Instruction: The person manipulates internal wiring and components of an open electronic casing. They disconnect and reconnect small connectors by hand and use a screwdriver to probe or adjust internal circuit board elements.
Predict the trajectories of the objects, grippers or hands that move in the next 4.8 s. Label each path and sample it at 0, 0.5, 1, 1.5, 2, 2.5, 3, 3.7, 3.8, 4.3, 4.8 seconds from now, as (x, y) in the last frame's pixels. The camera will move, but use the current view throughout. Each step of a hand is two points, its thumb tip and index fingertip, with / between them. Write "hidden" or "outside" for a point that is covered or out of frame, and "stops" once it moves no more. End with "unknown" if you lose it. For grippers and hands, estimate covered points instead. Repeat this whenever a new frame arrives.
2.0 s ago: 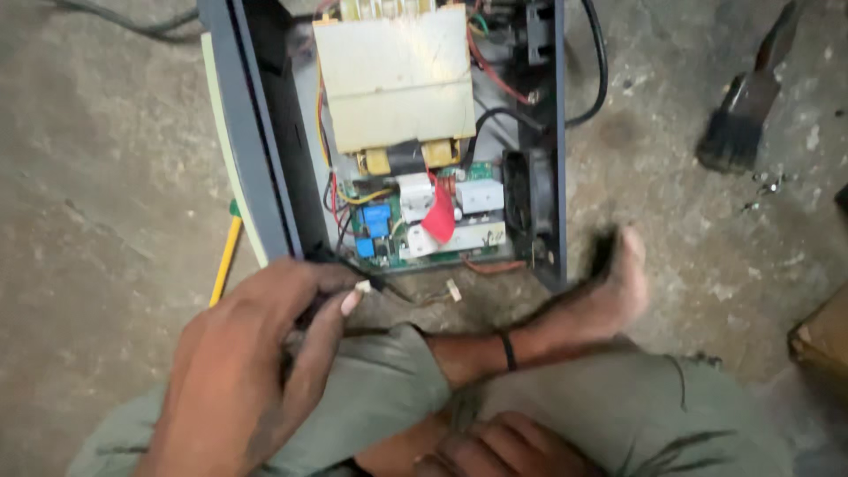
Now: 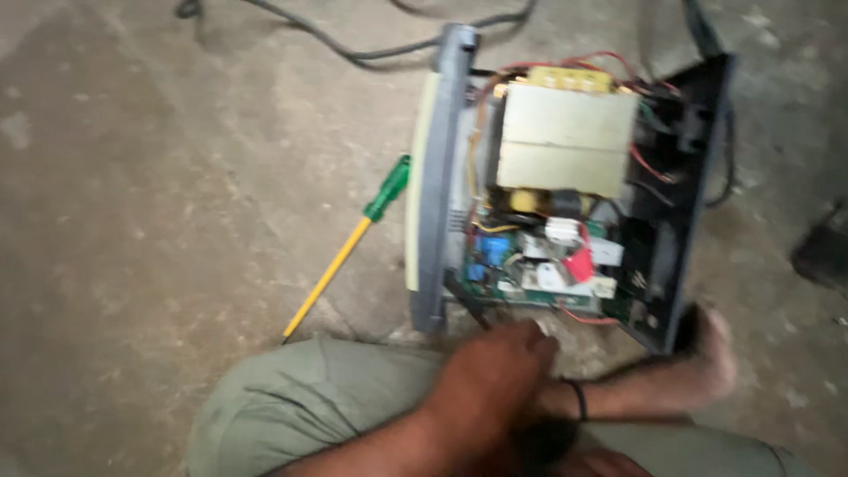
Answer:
multicolour wire bundle with white connector: (474, 310) (474, 310) (474, 310) (474, 310) (437, 285) (472, 291) (477, 301) (535, 341) stops
thin black wire with small white connector: hidden (564, 316) (565, 333) hidden hidden hidden hidden hidden hidden hidden hidden
left hand: (533, 381)/(537, 363) (551, 329)/(553, 309) (557, 347)/(551, 318) (608, 379)/(632, 355) (578, 386)/(600, 367) (581, 373)/(602, 358) (601, 340)/(615, 321) (583, 347)/(621, 320) (586, 345)/(625, 321) (622, 344)/(636, 332) (634, 347)/(644, 335)

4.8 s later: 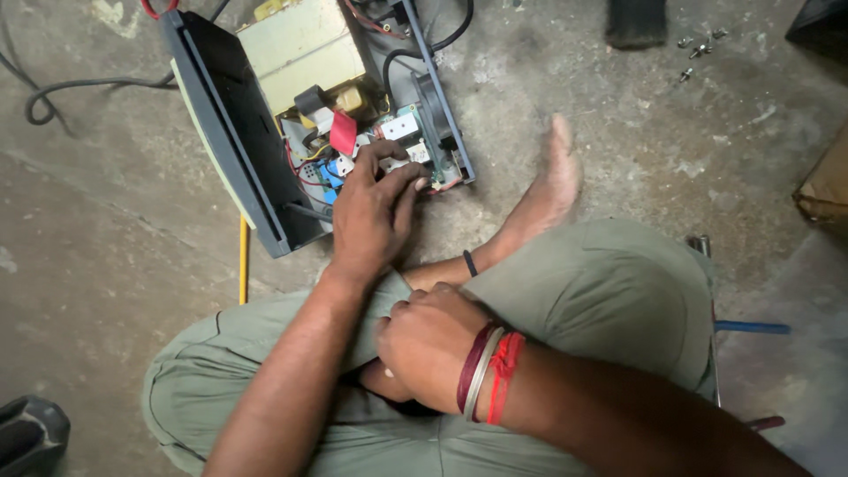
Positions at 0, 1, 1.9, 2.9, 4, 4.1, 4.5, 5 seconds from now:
multicolour wire bundle with white connector: (311, 213) (311, 213) (311, 213) (311, 213) (359, 242) (363, 240) (367, 208) (353, 189)
left hand: (418, 184)/(420, 170) (404, 198)/(413, 175) (409, 198)/(416, 175) (413, 197)/(418, 177) (223, 197)/(207, 195) (241, 199)/(230, 194) (270, 204)/(263, 192) (296, 183)/(301, 176)
right hand: (384, 371)/(405, 349) (381, 375)/(398, 351) (369, 385)/(395, 352) (376, 386)/(398, 357) (420, 247)/(411, 218) (421, 235)/(412, 213) (414, 207)/(422, 200) (390, 183)/(387, 172)

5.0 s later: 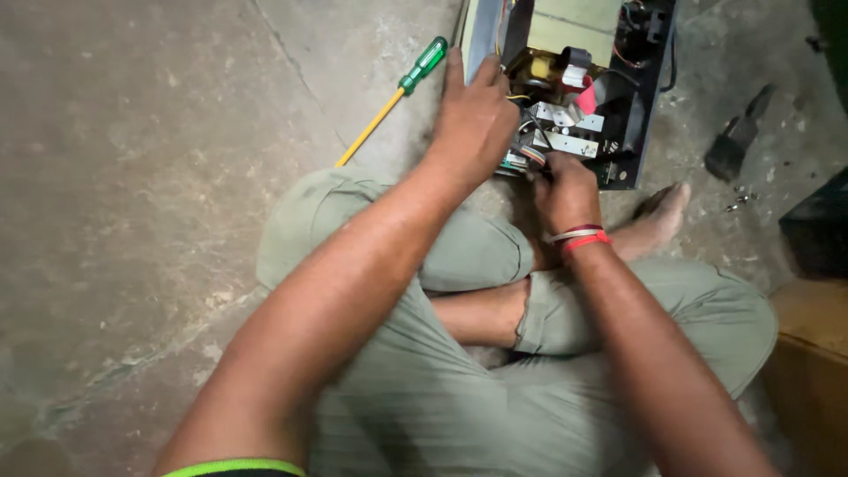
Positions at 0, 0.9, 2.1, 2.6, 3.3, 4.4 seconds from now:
multicolour wire bundle with white connector: (533, 155) (519, 161) (527, 166) (523, 167) (518, 169) (519, 162)
left hand: (502, 118)/(498, 117) (511, 97)/(509, 74) (483, 117)/(476, 36) (477, 115)/(471, 40) (483, 107)/(479, 65) unknown
right hand: (537, 171)/(541, 162) (532, 168)/(526, 155) (542, 170)/(530, 158) (536, 169)/(528, 160) (530, 169)/(527, 157) (534, 158)/(526, 172)

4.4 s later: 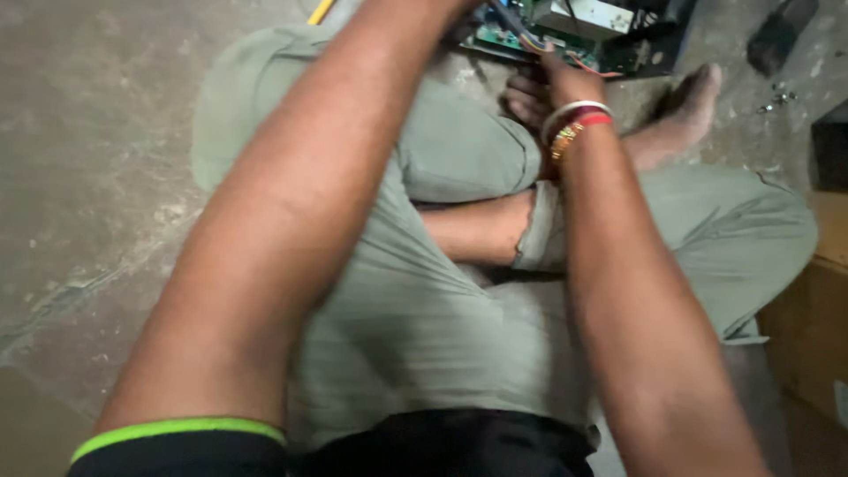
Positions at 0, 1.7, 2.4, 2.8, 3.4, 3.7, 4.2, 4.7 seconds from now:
multicolour wire bundle with white connector: (527, 40) (548, 46) (552, 50) (573, 57) stops
right hand: (543, 48)/(532, 68) (525, 46)/(522, 73) (548, 51)/(524, 69) (547, 112)/(557, 107) (819, 24)/(809, 32) outside (832, 107)/(830, 103) (810, 134)/(818, 119)

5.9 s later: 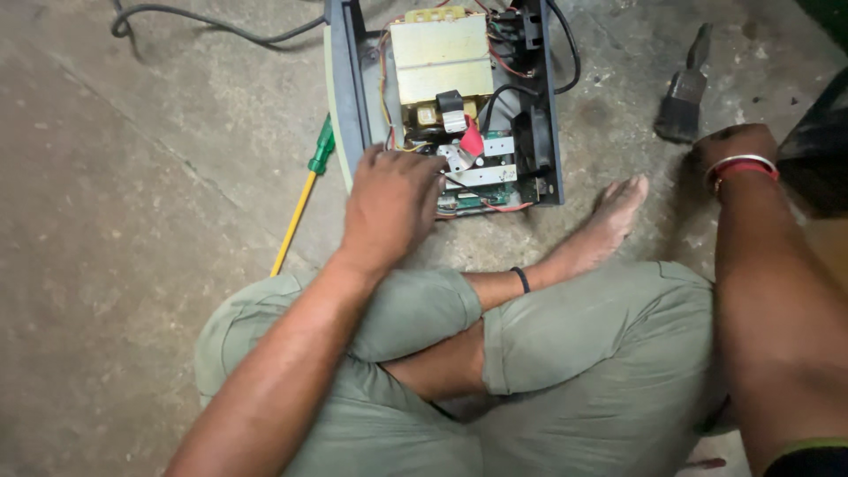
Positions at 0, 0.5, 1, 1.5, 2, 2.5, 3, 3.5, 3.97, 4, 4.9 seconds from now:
red-sleeved transformer lead: (472, 139) (472, 139) (472, 139) (477, 130) (491, 125) (495, 129) (506, 133) (512, 130) (512, 132) (511, 132) (506, 125)
left hand: (436, 183)/(440, 161) (448, 198)/(466, 164) (433, 185)/(448, 162) (444, 201)/(453, 167) (458, 144)/(467, 107) (481, 129)/(473, 123) (506, 135)/(497, 129) (509, 131)/(487, 128) (508, 134)/(487, 130) (508, 135)/(487, 131) (500, 132)/(488, 128)
right hand: (705, 142)/(718, 145) (755, 84)/(749, 84) (556, 102)/(566, 109) (480, 143)/(495, 128) (496, 142)/(515, 128) (514, 130)/(514, 130) (524, 136)/(525, 127) (535, 132)/(541, 120) (554, 113)/(548, 115) (553, 110)/(547, 117) (527, 140)/(529, 127)

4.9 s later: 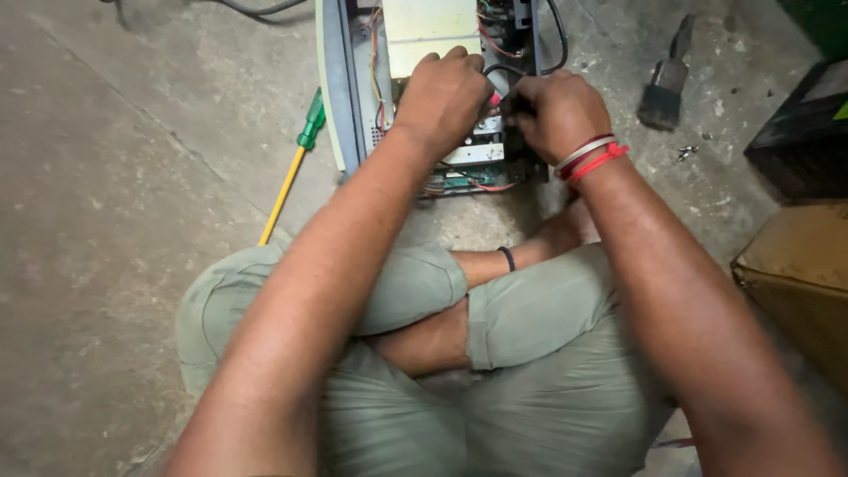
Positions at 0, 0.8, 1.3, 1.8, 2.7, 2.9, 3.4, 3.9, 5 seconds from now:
left hand: (488, 107)/(476, 103) (475, 99)/(475, 99) (473, 91)/(475, 90) (473, 95)/(474, 91) (478, 90)/(477, 86) (479, 93)/(477, 88) (472, 101)/(474, 93) (479, 98)/(475, 90) (472, 109)/(471, 94)
right hand: (514, 115)/(516, 102) (497, 121)/(509, 102) (491, 124)/(493, 114) (491, 126)/(496, 115) (487, 127)/(504, 119) (490, 128)/(504, 118) stops

